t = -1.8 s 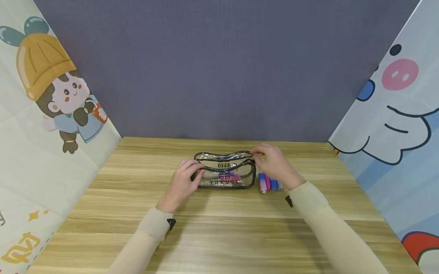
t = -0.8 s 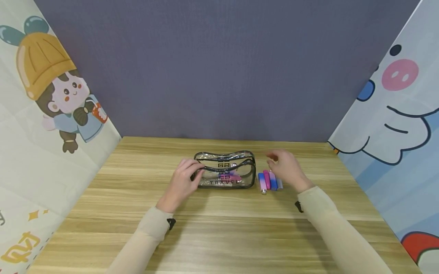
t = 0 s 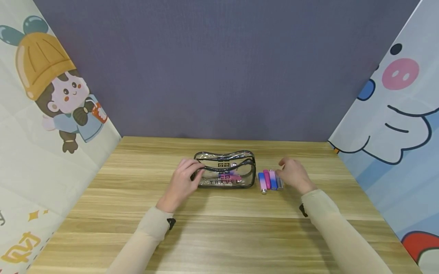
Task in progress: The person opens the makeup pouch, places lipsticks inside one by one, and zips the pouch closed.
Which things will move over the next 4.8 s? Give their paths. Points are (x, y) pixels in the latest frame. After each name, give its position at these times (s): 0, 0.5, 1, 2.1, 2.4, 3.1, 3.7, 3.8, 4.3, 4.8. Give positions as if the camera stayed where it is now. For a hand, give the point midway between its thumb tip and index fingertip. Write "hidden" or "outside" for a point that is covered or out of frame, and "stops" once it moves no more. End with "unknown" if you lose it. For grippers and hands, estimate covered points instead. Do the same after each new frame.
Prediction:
silver and blue lipstick: (279, 180) (279, 180) (279, 177) (279, 173) (278, 170) (272, 163) (269, 155) (268, 154) (264, 150) (259, 147)
right hand: (281, 168) (283, 174) (285, 181) (282, 177) (280, 172) (276, 164) (272, 156) (272, 155) (266, 151) (261, 148)

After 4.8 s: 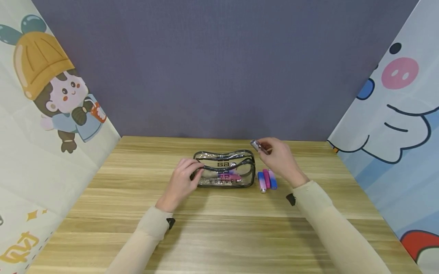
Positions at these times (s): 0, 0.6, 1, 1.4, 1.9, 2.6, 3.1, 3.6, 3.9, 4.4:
silver and blue lipstick: (259, 147) (253, 146) (248, 146) (244, 147) (238, 149) (232, 151) (228, 153) (227, 155) (223, 162) (218, 176)
right hand: (261, 148) (254, 147) (249, 148) (245, 149) (239, 151) (232, 153) (229, 154) (227, 156) (227, 156) (231, 155)

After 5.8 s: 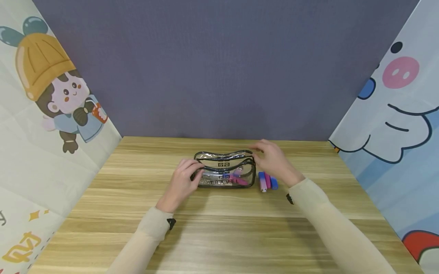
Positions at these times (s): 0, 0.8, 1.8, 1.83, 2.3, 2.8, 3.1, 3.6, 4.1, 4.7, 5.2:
pink and blue gradient lipstick: (274, 183) (274, 183) (274, 183) (274, 183) (273, 176) (274, 175) (275, 175) (274, 172) (273, 165) (270, 158) (267, 153)
right hand: (253, 152) (266, 159) (275, 172) (275, 172) (277, 177) (278, 179) (278, 179) (277, 174) (277, 170) (273, 160) (269, 154)

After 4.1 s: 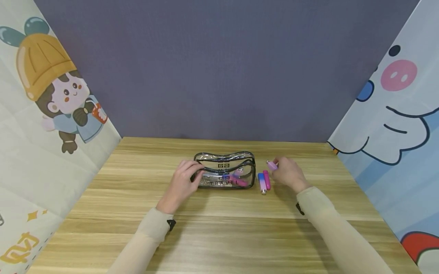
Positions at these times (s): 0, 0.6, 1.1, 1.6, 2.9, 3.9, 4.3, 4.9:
pink and blue gradient lipstick: (273, 166) (270, 159) (267, 154) (262, 150) (247, 148) (239, 151) (236, 153) (234, 155)
right hand: (277, 171) (272, 161) (269, 155) (265, 151) (249, 148) (240, 153) (237, 155) (234, 157)

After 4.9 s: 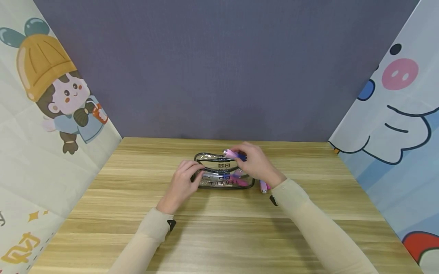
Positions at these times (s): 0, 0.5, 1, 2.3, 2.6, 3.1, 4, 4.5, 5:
pink and blue gradient lipstick: (235, 155) (231, 158) (237, 177) stops
right hand: (235, 157) (232, 158) (236, 156) (259, 153) (263, 154) (267, 158) (269, 169) (269, 173) (270, 175)

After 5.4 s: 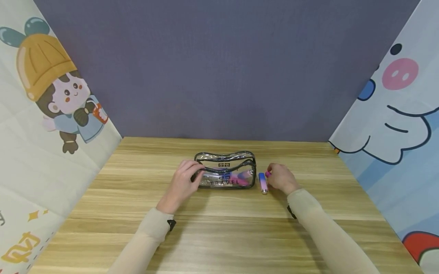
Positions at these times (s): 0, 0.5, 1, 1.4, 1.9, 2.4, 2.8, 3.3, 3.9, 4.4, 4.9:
magenta lipstick: (269, 176) (269, 175) (269, 173) (269, 170) (267, 165) (267, 161) (264, 162) (262, 158) (259, 147) (254, 145) (249, 145)
right hand: (270, 175) (270, 174) (270, 173) (270, 171) (269, 167) (267, 163) (265, 163) (262, 157) (258, 148) (254, 146) (249, 147)

